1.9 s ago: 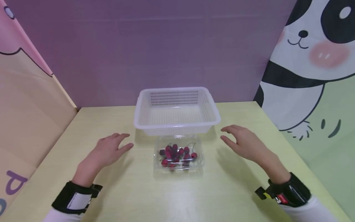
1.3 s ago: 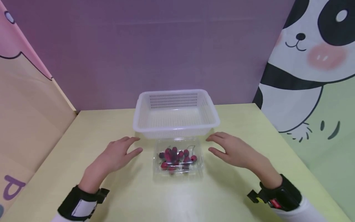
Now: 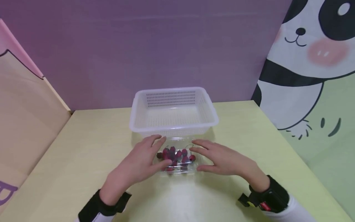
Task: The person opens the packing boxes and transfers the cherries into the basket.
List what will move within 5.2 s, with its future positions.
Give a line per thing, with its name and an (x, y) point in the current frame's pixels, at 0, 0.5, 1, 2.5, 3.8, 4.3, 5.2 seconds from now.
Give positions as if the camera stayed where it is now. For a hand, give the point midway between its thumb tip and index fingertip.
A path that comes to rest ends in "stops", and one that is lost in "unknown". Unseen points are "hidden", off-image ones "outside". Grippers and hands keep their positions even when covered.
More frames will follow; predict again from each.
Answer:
left hand: (169, 149) (180, 160) (180, 163) (180, 163) (181, 162) (180, 161) (179, 159)
right hand: (195, 159) (194, 163) (193, 161) (197, 153) (194, 154) (194, 152) (195, 150)

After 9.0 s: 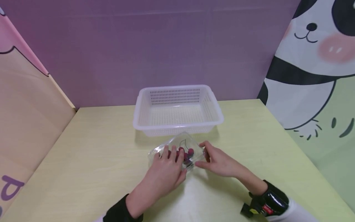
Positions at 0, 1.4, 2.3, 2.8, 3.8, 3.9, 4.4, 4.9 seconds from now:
clear plastic clamshell box of cherries: (179, 155) (179, 155) (180, 156) (180, 157) (179, 166) (179, 166) (178, 167) (177, 168)
left hand: (186, 160) (186, 161) (187, 162) (185, 159) (180, 150) (178, 147) (169, 144) (158, 142)

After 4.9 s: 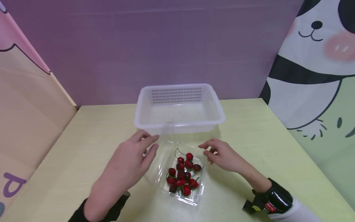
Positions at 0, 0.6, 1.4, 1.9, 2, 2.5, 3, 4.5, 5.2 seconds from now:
left hand: (159, 142) (145, 145) (133, 164) (134, 168) (135, 169) (137, 170) (139, 171) (147, 170) (160, 168)
right hand: (203, 151) (202, 153) (204, 149) (205, 147) (205, 147) (207, 144) (206, 144) (204, 145) (196, 158)

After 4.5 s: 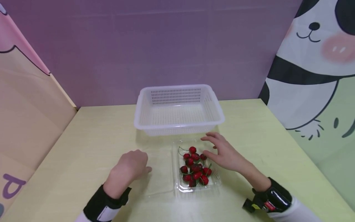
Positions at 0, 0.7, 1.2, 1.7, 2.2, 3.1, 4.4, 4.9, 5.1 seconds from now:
clear plastic clamshell box of cherries: (179, 166) (179, 166) (178, 166) (177, 166) (176, 164) (171, 161) stops
pair of red cherries joined by stems: hidden hidden (193, 167) (193, 166) (193, 162) (195, 150) (205, 118) (203, 113) (200, 112)
left hand: (147, 170) (160, 168) (160, 169) (158, 167) (157, 164) (153, 160) (153, 156) (164, 154) (171, 156)
right hand: (203, 145) (196, 158) (192, 169) (193, 170) (195, 163) (201, 147) (212, 116) (211, 112) (208, 110)

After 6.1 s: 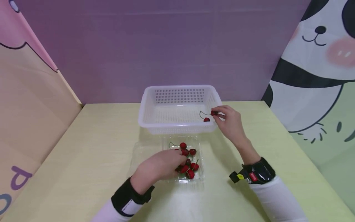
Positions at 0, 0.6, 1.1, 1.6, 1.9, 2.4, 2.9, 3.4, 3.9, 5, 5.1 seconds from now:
pair of red cherries joined by stems: (209, 117) (198, 128) stops
pair of red cherries joined by stems: hidden hidden (183, 169) (185, 169) (186, 169) (183, 165) (181, 160) (178, 150) (175, 138) (166, 123) (164, 122)
left hand: (178, 172) (182, 169) (181, 171) (186, 171) (185, 171) (184, 166) (184, 158) (182, 148) (179, 136) (168, 119) (166, 118)
right hand: (214, 113) (215, 115) (214, 116) (214, 116) (214, 116) (214, 116) (214, 116) (212, 117) (210, 118) (197, 135) (195, 139)

